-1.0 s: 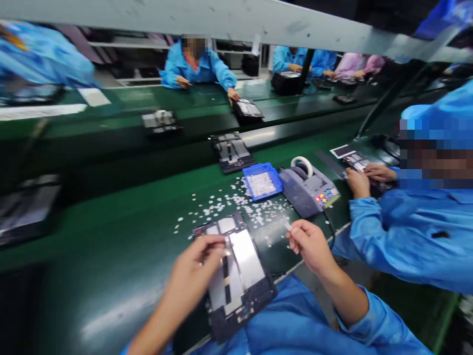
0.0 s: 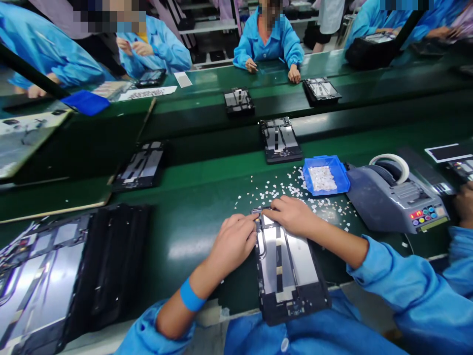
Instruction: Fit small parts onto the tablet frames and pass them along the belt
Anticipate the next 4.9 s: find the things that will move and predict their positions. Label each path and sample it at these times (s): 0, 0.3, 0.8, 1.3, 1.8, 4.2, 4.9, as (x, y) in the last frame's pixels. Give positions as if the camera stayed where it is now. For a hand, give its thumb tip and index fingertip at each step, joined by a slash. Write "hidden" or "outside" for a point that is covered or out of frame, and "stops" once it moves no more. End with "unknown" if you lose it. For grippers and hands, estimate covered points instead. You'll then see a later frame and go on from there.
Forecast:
black tablet frame with silver panel: (280, 139) (280, 139) (280, 139) (280, 139) (280, 139) hidden (288, 262)
left hand: (254, 231)/(255, 236) (255, 228)/(257, 233) (258, 217)/(258, 222) (258, 212)/(259, 216) (258, 212)/(259, 217) (149, 222)/(147, 208) (264, 277)/(260, 245)

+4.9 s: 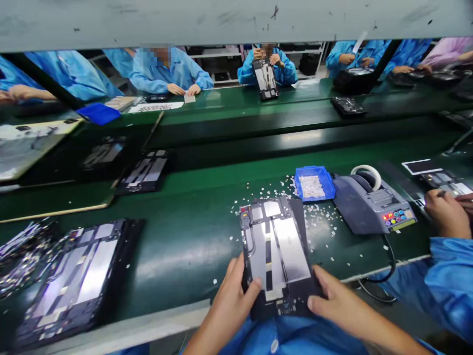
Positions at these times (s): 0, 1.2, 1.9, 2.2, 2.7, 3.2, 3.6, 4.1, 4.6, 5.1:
left hand: (256, 275)/(253, 246) (243, 226)/(247, 227) (250, 230)/(250, 229) (248, 230)/(248, 230) (248, 234)/(251, 235) (250, 233)/(251, 237) (249, 234)/(250, 235) (244, 228)/(242, 230) (246, 233)/(245, 236) (242, 230)/(244, 229)
right hand: (306, 302)/(293, 275) (279, 235)/(269, 226) (254, 225)/(251, 228) (255, 227)/(252, 230) (253, 228)/(252, 232) (254, 231)/(252, 233) (263, 226)/(261, 231) (266, 222)/(265, 227) (254, 228)/(252, 233) (289, 209)/(286, 211)

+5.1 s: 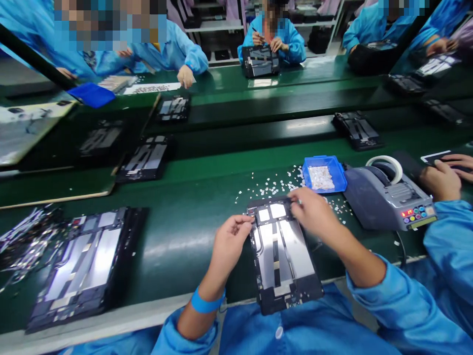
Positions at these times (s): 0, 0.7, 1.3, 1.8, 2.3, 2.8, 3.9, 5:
black tablet frame with silver panel: (283, 255) (283, 255) (283, 255) (283, 255) (283, 252) (274, 245) (284, 257) (284, 257)
small piece of tape: hidden hidden hidden hidden hidden (406, 220) (252, 208) hidden
left hand: (248, 221)/(249, 221) (244, 223)/(251, 212) (244, 223)/(251, 213) (241, 219)/(253, 211) (256, 212)/(253, 201) (263, 203)/(255, 197) (246, 219)/(247, 224) (253, 221)/(255, 223)
right hand: (297, 201)/(294, 203) (259, 209)/(263, 217) (258, 208)/(261, 213) (266, 220)/(254, 219) (300, 216)/(286, 212) (417, 221)/(409, 226) (274, 211)/(264, 208) (270, 209)/(261, 207)

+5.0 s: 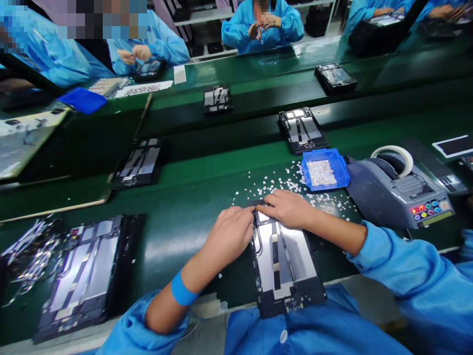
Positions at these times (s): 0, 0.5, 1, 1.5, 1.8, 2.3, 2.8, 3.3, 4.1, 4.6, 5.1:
black tablet frame with silver panel: (285, 260) (285, 260) (285, 260) (285, 260) (285, 260) (285, 260) (285, 260) (285, 260) (281, 256) (19, 286) (65, 277)
black tablet frame with silver panel: (302, 129) (302, 129) (302, 129) (302, 129) (302, 129) (302, 129) (302, 129) (302, 129) (302, 129) (237, 142) (225, 152)
left hand: (250, 224)/(253, 226) (249, 225)/(253, 227) (248, 211)/(250, 215) (253, 208)/(255, 213) (253, 208)/(254, 213) (253, 208)/(254, 213) (253, 208)/(254, 212) (253, 209)/(250, 204) (258, 264)/(248, 234) (16, 248)/(33, 225) (48, 268)/(43, 268)
right hand: (268, 211)/(259, 209) (269, 211)/(260, 209) (271, 208)/(261, 209) (272, 207)/(262, 209) (272, 207)/(261, 210) (272, 207)/(261, 209) (271, 208)/(260, 209) (272, 207)/(261, 209) (307, 262)/(298, 242) (251, 148)/(256, 145) (245, 154)/(251, 159)

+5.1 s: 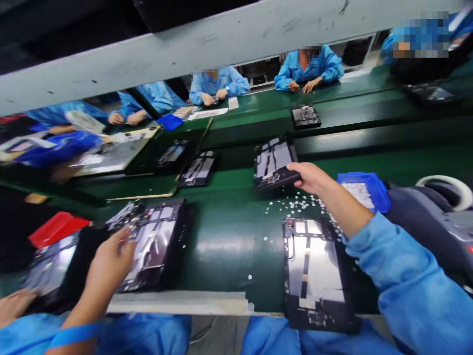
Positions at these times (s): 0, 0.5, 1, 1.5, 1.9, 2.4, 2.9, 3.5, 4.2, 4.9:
black tablet frame with silver panel: (275, 165) (315, 278) (322, 283) stops
left hand: (148, 232)/(144, 231) (287, 265)/(282, 241) (284, 258)/(283, 237) (290, 228)/(296, 229) (291, 231)/(293, 226) (294, 235)/(297, 237) (294, 233)/(291, 234) (294, 234)/(290, 237) (279, 231)/(281, 228) (286, 233)/(293, 225)
right hand: (286, 168)/(290, 173) (341, 319)/(328, 295) (352, 288)/(345, 277) (318, 238)/(307, 233) (298, 228)/(296, 228) (300, 232)/(295, 232) (356, 202)/(354, 206) (299, 232)/(298, 235) (304, 223)/(305, 230) (299, 222)/(303, 230)

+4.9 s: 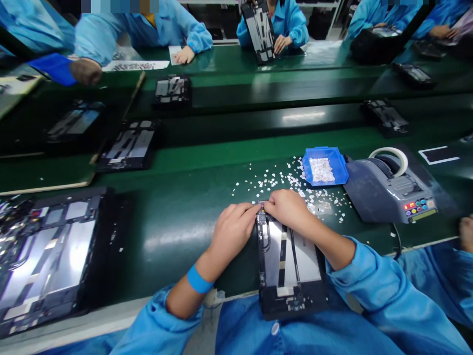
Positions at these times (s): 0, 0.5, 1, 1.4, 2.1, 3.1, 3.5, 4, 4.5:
black tablet frame with silver panel: (290, 259) (290, 259) (289, 258) (278, 247) (290, 263) stops
small piece of tape: hidden hidden hidden (416, 219) (304, 223) hidden hidden hidden hidden
left hand: (254, 216)/(261, 207) (253, 214)/(263, 210) (265, 204)/(262, 206) (269, 198)/(259, 203) (304, 227)/(300, 219) (265, 206)/(265, 211) (266, 202)/(266, 208) stops
right hand: (268, 203)/(272, 211) (275, 216)/(264, 212) (300, 230)/(286, 223) (420, 219)/(412, 223) (307, 226)/(302, 231) (278, 207)/(272, 206) stops

